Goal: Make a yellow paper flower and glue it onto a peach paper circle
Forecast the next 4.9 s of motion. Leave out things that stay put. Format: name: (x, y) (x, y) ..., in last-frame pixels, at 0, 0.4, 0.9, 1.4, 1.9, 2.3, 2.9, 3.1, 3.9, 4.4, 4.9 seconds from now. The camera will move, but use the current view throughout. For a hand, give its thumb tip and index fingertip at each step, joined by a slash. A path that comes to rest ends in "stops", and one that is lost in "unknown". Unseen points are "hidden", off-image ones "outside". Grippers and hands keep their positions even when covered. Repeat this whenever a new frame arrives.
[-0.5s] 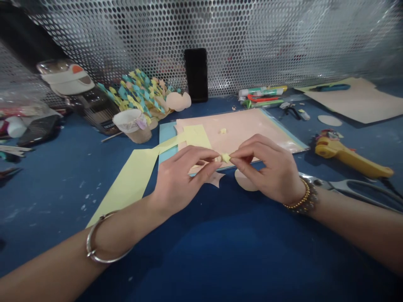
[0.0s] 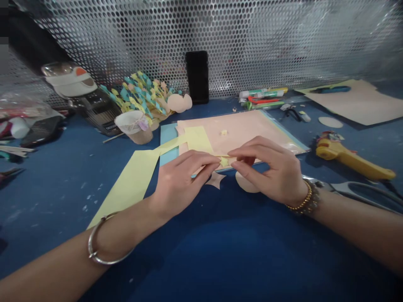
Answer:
left hand: (215, 164)/(220, 164) (216, 167)/(219, 168) (221, 167)/(221, 165) (216, 167)/(222, 167) (216, 166)/(222, 166) (217, 166)/(220, 166) (218, 172)/(223, 170) (217, 167)/(222, 166) stops
right hand: (235, 163)/(229, 157) (235, 165)/(230, 167) (236, 162)/(233, 165) (236, 162)/(228, 162) (235, 163)/(230, 163) (236, 163)/(230, 162) (235, 166)/(231, 166) (236, 163)/(233, 164) (235, 165)/(230, 165) stops

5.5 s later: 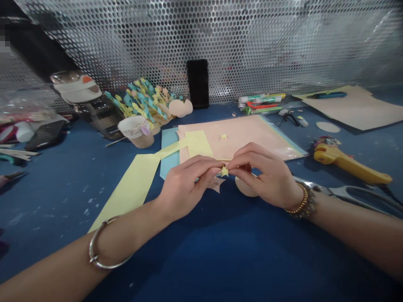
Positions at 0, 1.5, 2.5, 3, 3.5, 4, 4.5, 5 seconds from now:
left hand: (217, 170)/(225, 166) (215, 169)/(222, 170) stops
right hand: (232, 169)/(228, 170) (237, 162)/(231, 163) (232, 168)/(227, 167) (232, 172)/(226, 172) (232, 173)/(227, 173) (234, 171)/(231, 173) stops

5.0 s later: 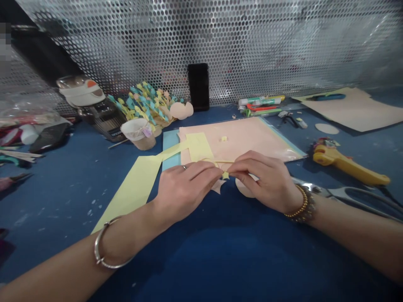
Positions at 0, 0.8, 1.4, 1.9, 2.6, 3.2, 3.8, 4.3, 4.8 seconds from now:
small folded yellow paper flower: (225, 175) (249, 148) stops
yellow paper rectangle: (200, 147) (200, 147) (200, 147) (200, 147) (200, 147) (200, 147) (205, 153) (206, 148) hidden
short narrow yellow paper strip: (173, 150) (173, 150) (173, 150) (173, 150) (179, 138) (174, 144) stops
left hand: (216, 176)/(220, 172) (183, 140)/(189, 140) (177, 138)/(186, 136) (166, 134)/(168, 135) (182, 138)/(178, 140) (186, 131)/(193, 107) (197, 139)/(195, 135) (199, 131)/(196, 126) (170, 56)/(157, 72)
right hand: (233, 170)/(228, 172) (258, 141)/(254, 141) (250, 202)/(234, 187) (249, 200)/(233, 194) (249, 199)/(249, 201) stops

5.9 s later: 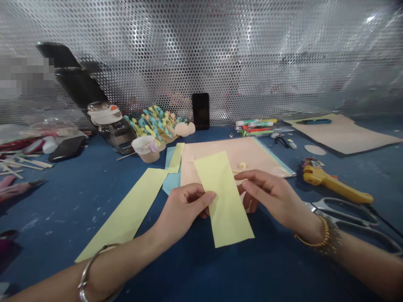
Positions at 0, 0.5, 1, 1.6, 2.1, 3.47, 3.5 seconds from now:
yellow paper rectangle: (224, 198) (219, 187) (218, 193) (219, 190) (218, 188) (221, 186) (223, 188)
left hand: (216, 193)/(215, 204) (212, 204)/(223, 191) (219, 198)/(217, 198) (216, 191)/(211, 205) (215, 190)/(212, 202) (218, 196)/(219, 204) (221, 200)/(221, 208)
right hand: (243, 184)/(234, 182) (236, 196)/(239, 200) (230, 201)/(230, 181) (230, 197)/(229, 180) (231, 192)/(233, 175) (234, 179)/(235, 197) (236, 177)/(237, 197)

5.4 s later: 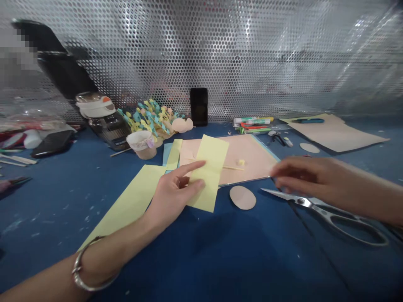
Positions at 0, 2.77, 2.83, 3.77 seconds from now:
large silver scissors: (318, 208) hidden hidden (281, 204)

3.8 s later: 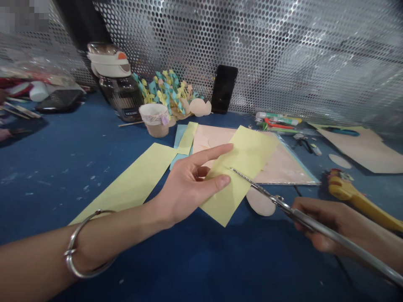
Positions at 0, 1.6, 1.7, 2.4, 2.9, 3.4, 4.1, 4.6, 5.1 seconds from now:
yellow paper rectangle: (238, 174) (238, 180) (238, 180) (239, 181) (241, 184) (241, 184) (242, 184) (240, 184) (236, 180)
large silver scissors: (302, 217) hidden (299, 218) (297, 218) (297, 220) (295, 219) (294, 220) (296, 222) (321, 246)
left hand: (232, 179)/(231, 148) (233, 187)/(238, 157) (232, 188)/(238, 157) (231, 187)/(238, 160) (231, 189)/(240, 160) (232, 190)/(240, 160) (233, 192)/(244, 163) (232, 189)/(238, 159) (232, 185)/(233, 155)

